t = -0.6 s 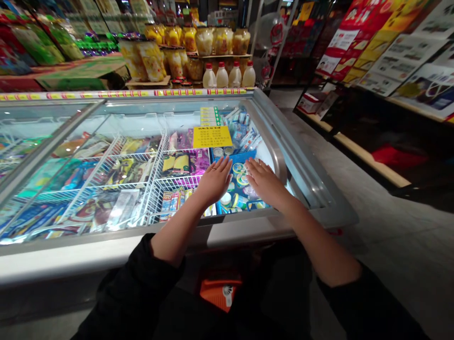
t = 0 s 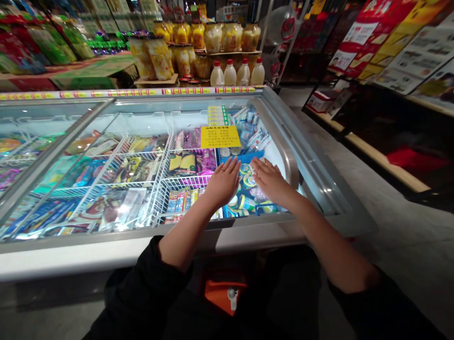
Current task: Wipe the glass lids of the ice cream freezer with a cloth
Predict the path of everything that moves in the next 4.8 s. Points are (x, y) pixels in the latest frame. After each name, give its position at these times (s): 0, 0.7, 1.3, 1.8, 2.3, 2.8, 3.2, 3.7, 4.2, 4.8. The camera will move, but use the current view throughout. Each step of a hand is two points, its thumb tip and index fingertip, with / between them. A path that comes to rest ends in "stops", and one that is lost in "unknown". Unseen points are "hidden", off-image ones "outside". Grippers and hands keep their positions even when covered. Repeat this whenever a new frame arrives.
small white wiping cloth: (257, 165) (247, 157) (244, 142) (245, 144) (246, 146) (254, 143) (246, 133) (241, 132) (243, 133) (245, 134)
left hand: (237, 177)/(239, 164) (235, 171)/(236, 157) (233, 168)/(232, 154) (232, 155)/(232, 143) (231, 156)/(230, 144) stops
right hand: (251, 175)/(246, 162) (244, 167)/(238, 155) (239, 150)/(235, 139) unknown

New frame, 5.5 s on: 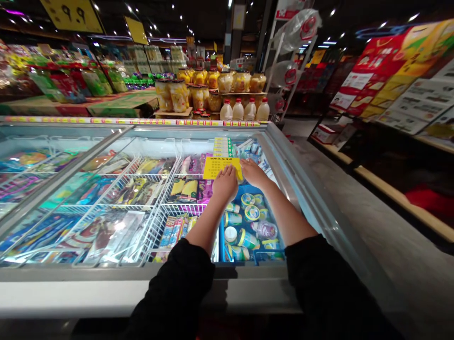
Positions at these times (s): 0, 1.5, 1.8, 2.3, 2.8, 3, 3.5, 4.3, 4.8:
left hand: (236, 176)/(236, 166) (235, 178)/(236, 169) (235, 178)/(235, 169) (235, 179)/(235, 169) (234, 158)/(234, 152) stops
right hand: (243, 167)/(237, 161) (243, 158)/(237, 152) (240, 160)/(235, 154) (237, 155)/(232, 153) (238, 155)/(232, 152) (236, 153)/(230, 150) (235, 152)/(229, 149) (241, 148)/(237, 145) (238, 145)/(235, 143)

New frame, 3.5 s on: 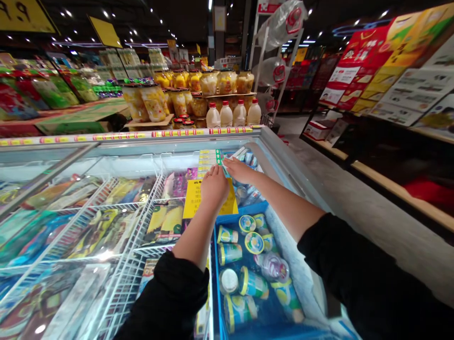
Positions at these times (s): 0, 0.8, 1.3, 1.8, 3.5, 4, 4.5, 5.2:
small white wiping cloth: (227, 163) hidden hidden hidden hidden (230, 148) (228, 147) hidden
left hand: (222, 176)/(221, 167) (223, 177)/(222, 167) (223, 177)/(222, 167) (223, 178)/(221, 167) (222, 179)/(221, 169) (222, 157)/(221, 150) stops
right hand: (226, 168)/(218, 163) (232, 161)/(227, 156) (229, 156)/(225, 153) (228, 155)/(223, 153) unknown

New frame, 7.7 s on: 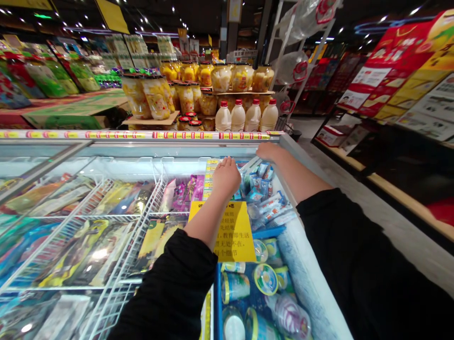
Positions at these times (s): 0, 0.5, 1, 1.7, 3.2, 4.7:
small white wiping cloth: hidden (261, 153) (265, 157) (281, 189) hidden outside
left hand: (234, 168)/(233, 159) (234, 167)/(233, 159) (233, 169)/(234, 165) (256, 240)/(254, 217) outside outside
right hand: (257, 152)/(257, 150) (266, 152)/(256, 154) (271, 161)/(259, 159) (290, 203)/(273, 188) unknown

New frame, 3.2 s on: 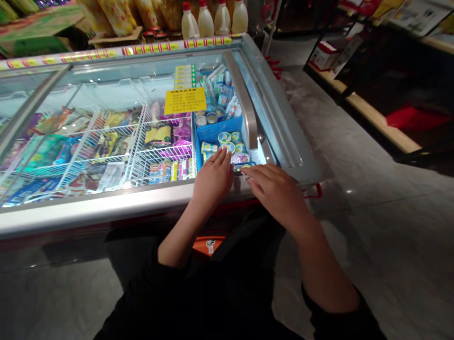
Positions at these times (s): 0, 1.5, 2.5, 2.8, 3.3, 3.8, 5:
small white wiping cloth: (248, 176) (290, 143) (282, 165) (278, 148) (271, 130) (282, 162) (291, 155)
left hand: (231, 166)/(231, 153) (247, 156)/(246, 142) (257, 157)/(259, 139) (257, 159)/(260, 140) (257, 159)/(258, 140) (258, 160)/(258, 141) (260, 158)/(261, 138)
right hand: (251, 179)/(237, 171) (291, 138)/(281, 127) (289, 164)/(272, 151) (283, 149)/(269, 143) (275, 134)/(265, 127) (292, 167)/(272, 159) (297, 163)/(286, 150)

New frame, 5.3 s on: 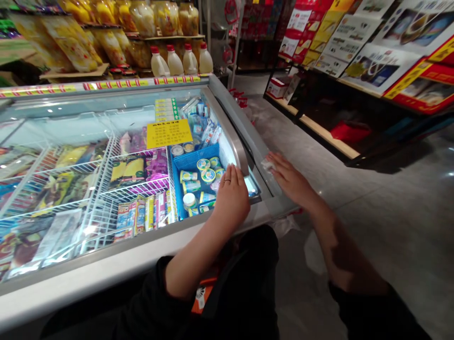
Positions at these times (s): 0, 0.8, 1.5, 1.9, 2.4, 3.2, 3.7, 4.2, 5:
small white wiping cloth: (268, 165) (245, 146) (239, 134) (243, 145) (245, 146) (235, 123) (231, 118) (231, 120) (228, 110)
left hand: (240, 190)/(239, 169) (234, 173)/(235, 151) (233, 173)/(234, 154) (231, 170)/(236, 147) (234, 138)/(234, 123) (223, 134)/(222, 121) (210, 138)/(207, 127) (209, 139)/(206, 129) (210, 133)/(210, 126)
right hand: (270, 171)/(261, 158) (249, 150)/(237, 140) (243, 140)/(232, 140) (246, 149)/(236, 148) (249, 151)/(239, 151) (236, 124)/(229, 126) (233, 127)/(224, 125) (234, 128)/(224, 126) (229, 119)/(221, 116)

